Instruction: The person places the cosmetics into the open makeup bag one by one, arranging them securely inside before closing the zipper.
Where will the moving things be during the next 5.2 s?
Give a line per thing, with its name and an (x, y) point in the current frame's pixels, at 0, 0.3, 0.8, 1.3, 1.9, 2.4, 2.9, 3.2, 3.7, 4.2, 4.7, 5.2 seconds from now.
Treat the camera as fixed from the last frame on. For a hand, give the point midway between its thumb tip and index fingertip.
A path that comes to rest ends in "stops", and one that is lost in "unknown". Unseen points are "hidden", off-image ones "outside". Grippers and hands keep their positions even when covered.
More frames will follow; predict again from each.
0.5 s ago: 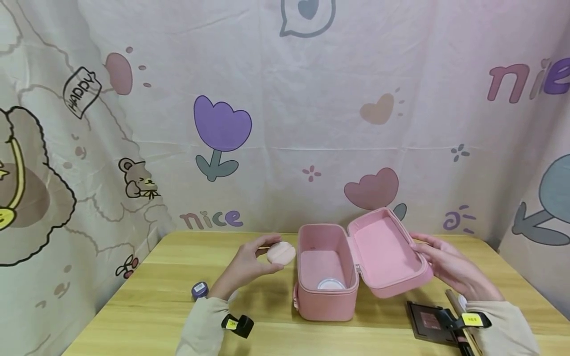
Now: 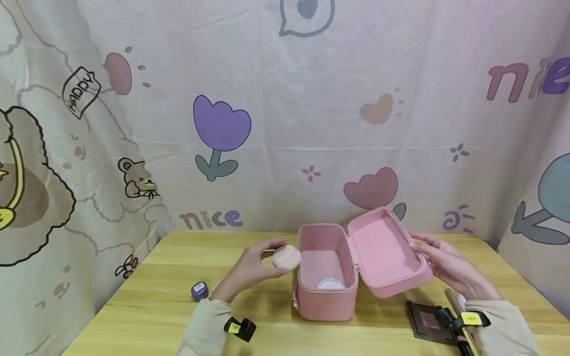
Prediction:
round peach powder puff: (287, 258) (288, 259) (295, 261) (303, 264) (308, 267) (300, 265) (301, 264) (311, 263) (328, 266) (333, 263) (337, 265) (339, 279)
left hand: (282, 259) (283, 260) (290, 264) (300, 266) (306, 270) (298, 268) (299, 265) (308, 265) (325, 270) (330, 267) (333, 269) (335, 269)

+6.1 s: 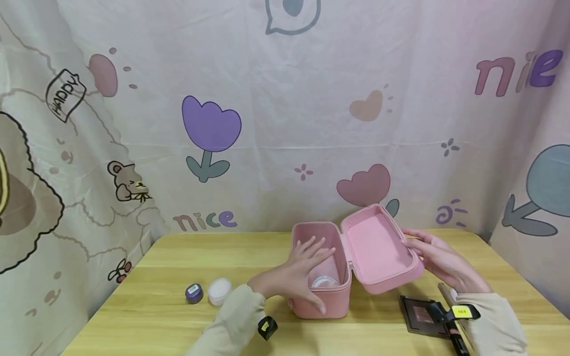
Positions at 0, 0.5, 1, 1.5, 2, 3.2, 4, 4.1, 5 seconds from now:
left hand: (324, 281) (303, 261) (265, 239) (235, 241) (217, 252) (211, 267) (222, 292) (222, 292) (226, 286)

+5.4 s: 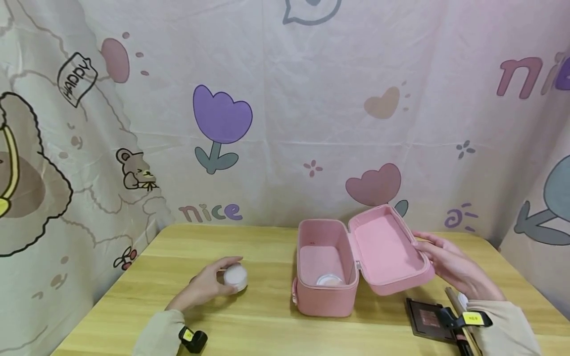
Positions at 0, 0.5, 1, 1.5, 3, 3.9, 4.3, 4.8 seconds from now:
small white jar: (235, 278) (243, 276) (251, 276) (256, 278) (263, 278) (273, 268) (284, 267) (296, 265)
left hand: (233, 278) (239, 273) (246, 273) (252, 277) (259, 280) (271, 268) (282, 266) (294, 264)

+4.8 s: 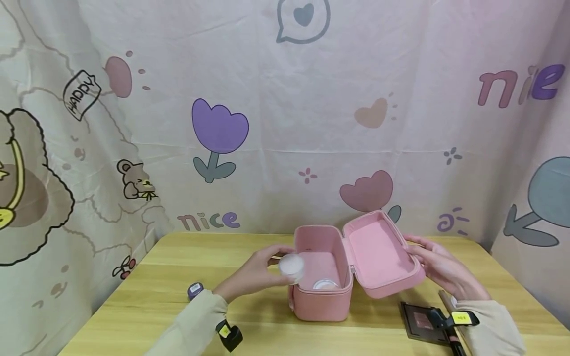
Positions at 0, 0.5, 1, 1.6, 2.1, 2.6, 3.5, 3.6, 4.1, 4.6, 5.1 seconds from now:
small white jar: (291, 268) (309, 267) (322, 268) (329, 270) (330, 281) (324, 258) stops
left hand: (290, 268) (309, 267) (323, 267) (330, 268) (332, 256) (323, 242) (313, 238) (310, 238) (304, 249) (307, 264) (295, 272)

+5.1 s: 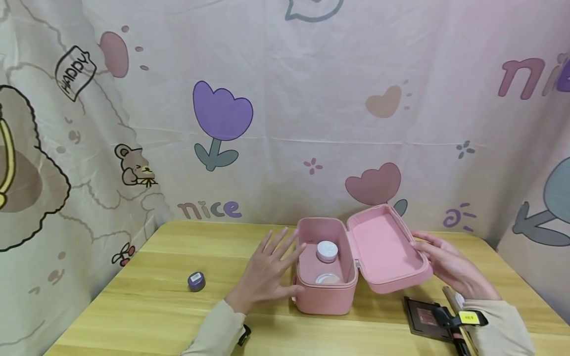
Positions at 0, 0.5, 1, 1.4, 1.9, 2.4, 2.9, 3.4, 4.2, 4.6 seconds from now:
small purple jar: (196, 281) (196, 281) (196, 281) (196, 281) (196, 281) (196, 281) (197, 281) (197, 282) (207, 273) (224, 275)
left hand: (299, 267) (281, 261) (247, 248) (216, 243) (197, 243) (191, 262) (193, 275) (189, 279) (202, 270) (217, 272)

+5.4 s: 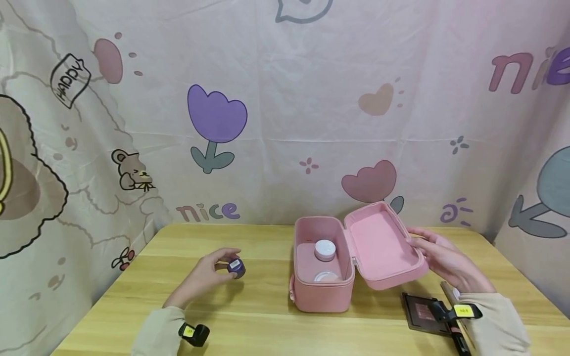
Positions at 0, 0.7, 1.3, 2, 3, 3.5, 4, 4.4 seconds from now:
small purple jar: (236, 268) (242, 270) (268, 259) (282, 251) (312, 247) (326, 252) (337, 261) (337, 264)
left hand: (230, 265) (238, 269) (264, 261) (280, 252) (310, 248) (322, 252) (335, 263) (335, 265)

